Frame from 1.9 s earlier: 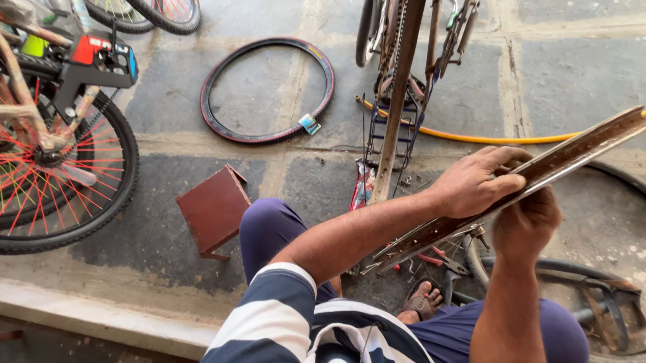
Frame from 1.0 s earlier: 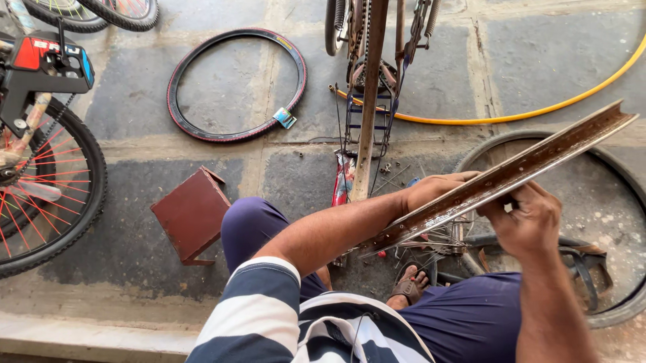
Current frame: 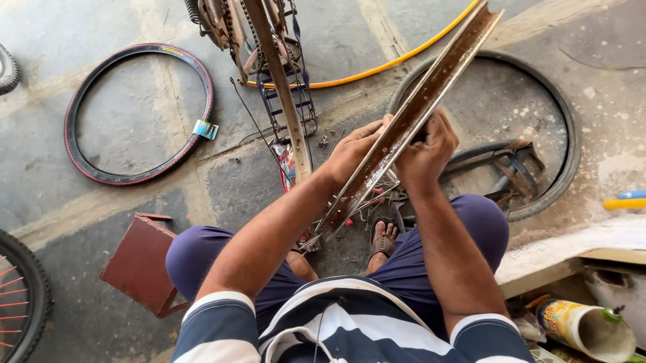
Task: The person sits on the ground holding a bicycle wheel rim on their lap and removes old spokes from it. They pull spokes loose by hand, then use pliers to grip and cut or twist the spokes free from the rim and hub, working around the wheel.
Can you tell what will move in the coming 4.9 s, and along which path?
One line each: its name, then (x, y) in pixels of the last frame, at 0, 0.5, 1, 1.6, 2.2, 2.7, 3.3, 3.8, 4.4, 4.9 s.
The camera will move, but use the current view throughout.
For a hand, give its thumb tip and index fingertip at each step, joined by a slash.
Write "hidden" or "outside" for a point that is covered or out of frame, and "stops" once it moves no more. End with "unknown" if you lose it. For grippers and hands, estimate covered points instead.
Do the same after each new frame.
rusty bicycle wheel rim with hub and spokes: (406, 126) (392, 119) (380, 116) (383, 117) (382, 110) (383, 113) (386, 113) (396, 96) (415, 111) (423, 116)
small round metal spoke key: (415, 139) (410, 139) (449, 135) (411, 126) (366, 114) (369, 117) (361, 117) (388, 119) (421, 120) (426, 125)
left hand: (382, 130)/(398, 124) (372, 121)/(386, 122) (355, 96)/(365, 89) (342, 91)/(343, 81) (339, 91)/(342, 77) (342, 91)/(345, 80) (350, 92)/(352, 78) (366, 91)/(370, 70) (388, 126)/(401, 115) (407, 131)/(419, 125)
right hand: (387, 117)/(401, 118) (386, 125)/(389, 114) (470, 112)/(475, 105) (389, 120)/(389, 129) (354, 126)/(370, 112) (350, 130)/(369, 123) (349, 133)/(362, 119) (380, 93)/(365, 86) (407, 111)/(408, 103) (411, 129)/(404, 111)

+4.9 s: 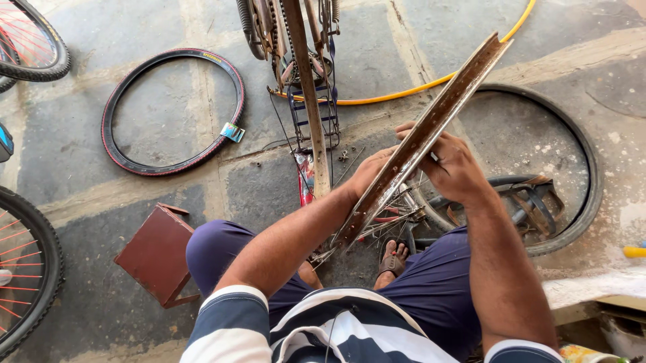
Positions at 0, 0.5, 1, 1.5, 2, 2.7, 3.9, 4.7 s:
rusty bicycle wheel rim with hub and spokes: (422, 143) (423, 143) (424, 137) (440, 143) (425, 149) (401, 150) (400, 155) (400, 187)
small round metal spoke key: (423, 151) (428, 156) (432, 160) hidden hidden (411, 169) (413, 165) hidden
left hand: (407, 156)/(420, 152) (403, 145)/(419, 143) (401, 151)/(416, 153) (395, 165)/(409, 163) (396, 169)/(411, 162) (380, 166)/(392, 159) (382, 164)/(393, 156) (419, 159)/(418, 138)
right hand: (407, 153)/(402, 135) (414, 171)/(409, 139) (401, 156)/(415, 148) (406, 153)/(422, 148) (408, 183)/(399, 165) (384, 169)/(391, 153) (387, 161)/(395, 143) (434, 167)/(427, 156)

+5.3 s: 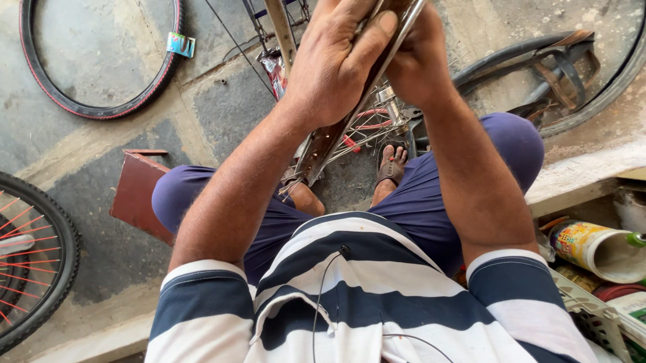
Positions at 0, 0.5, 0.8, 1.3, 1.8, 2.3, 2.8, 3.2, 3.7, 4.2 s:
rusty bicycle wheel rim with hub and spokes: (368, 76) (384, 76) (391, 78) (374, 67) (375, 65) (352, 60) (374, 44) (384, 48) outside (420, 7)
left hand: (383, 27)/outside (371, 94)/(369, 63) (391, 90)/(400, 60) (382, 90)/(388, 62) (370, 89)/(381, 53) (378, 79)/(380, 51) (372, 82)/(366, 69) (367, 86)/(365, 52) outside outside
right hand: (364, 39)/(366, 20) (400, 48)/(385, 40) (402, 66)/(381, 57) (377, 35)/(368, 24) (409, 39)/(383, 19) (361, 25)/(373, 5) outside outside outside outside

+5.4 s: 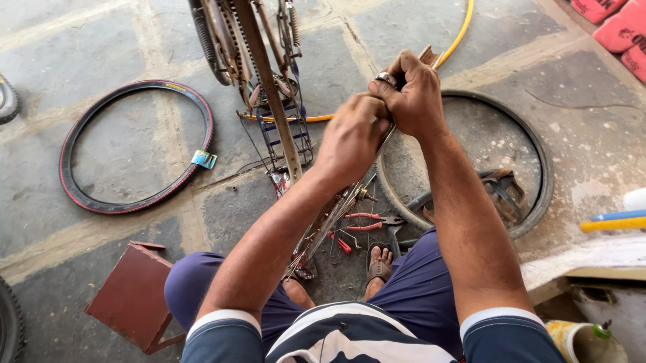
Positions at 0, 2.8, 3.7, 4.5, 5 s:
rusty bicycle wheel rim with hub and spokes: (361, 166) hidden (384, 175) (396, 163) (397, 149)
small round metal spoke key: (385, 80) (500, 190) (354, 286) hidden hidden
red-handled pliers: (376, 222) (376, 222) (376, 222) (378, 197) (358, 259)
right hand: (372, 83)/(395, 82) (495, 185)/(508, 198) (353, 290)/(355, 284) (366, 232)/(373, 234) (354, 277)/(366, 277)

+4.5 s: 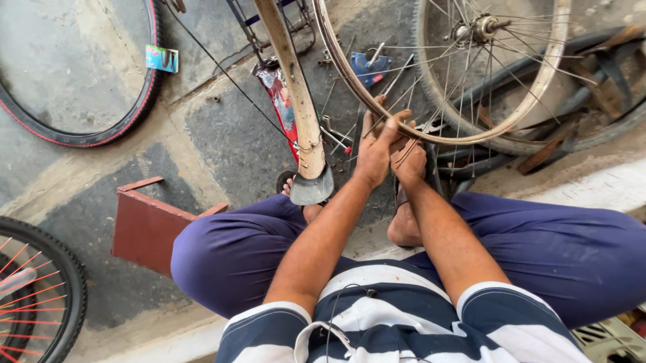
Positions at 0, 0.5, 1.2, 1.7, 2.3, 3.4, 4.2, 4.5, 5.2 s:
rusty bicycle wheel rim with hub and spokes: (444, 35) (451, 15) (499, 51) (513, 71) (487, 46) (448, 80) (446, 83) (445, 89) (442, 101)
red-handled pliers: (416, 131) (379, 220) (598, 355) outside outside (634, 100) (584, 117) (581, 102) (550, 130)
left hand: (393, 121)/(383, 98) (389, 102)/(378, 85) (459, 114)/(475, 102) outside outside (506, 64)/(514, 48) (507, 79)/(521, 58) (520, 91)/(519, 70) (519, 132)/(497, 107)
right hand: (391, 131)/(400, 131) (376, 188)/(390, 185) (509, 302)/(507, 295) (621, 312)/(603, 281) (621, 265)/(572, 257) (622, 149)/(639, 95) (584, 152)/outside (631, 114)/outside (589, 154)/outside

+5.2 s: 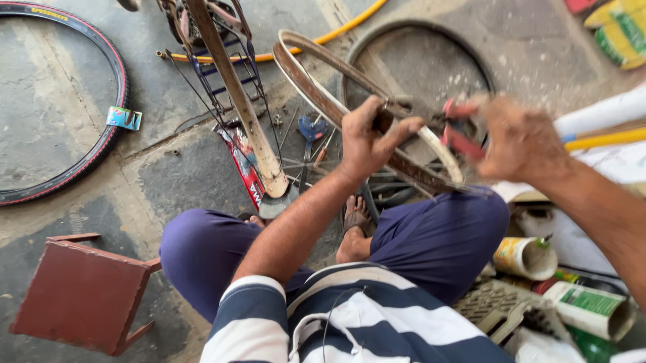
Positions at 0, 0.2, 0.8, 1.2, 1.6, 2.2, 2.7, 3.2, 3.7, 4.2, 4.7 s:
rusty bicycle wheel rim with hub and spokes: (368, 113) (370, 114) (370, 113) (368, 111) (368, 107) (376, 125) (376, 105) (377, 102) (384, 99) (386, 101) (388, 96)
red-handled pliers: (436, 121) (443, 110) (435, 117) (447, 168) (491, 128) (402, 242) (375, 223) (503, 187) (498, 160) (495, 130) (474, 179)
left hand: (420, 125)/(403, 115) (422, 122)/(404, 112) (417, 124)/(396, 116) (422, 143)/(402, 119) (403, 124)/(369, 75) (374, 101)/(377, 91) (430, 160)/(434, 123) (446, 144)/(456, 135) (453, 143)/(460, 133) (463, 128)/(457, 117) (465, 162)/(439, 106)
right hand: (464, 148)/(481, 113) (472, 127)/(498, 97) (458, 132)/(480, 100) (478, 204)/(449, 177) (490, 184)/(500, 134) (429, 281)/(425, 262) (387, 257)/(381, 224) (499, 225)/(507, 194) (493, 195)/(526, 155) (533, 134)/(554, 118) (479, 211)/(480, 190)

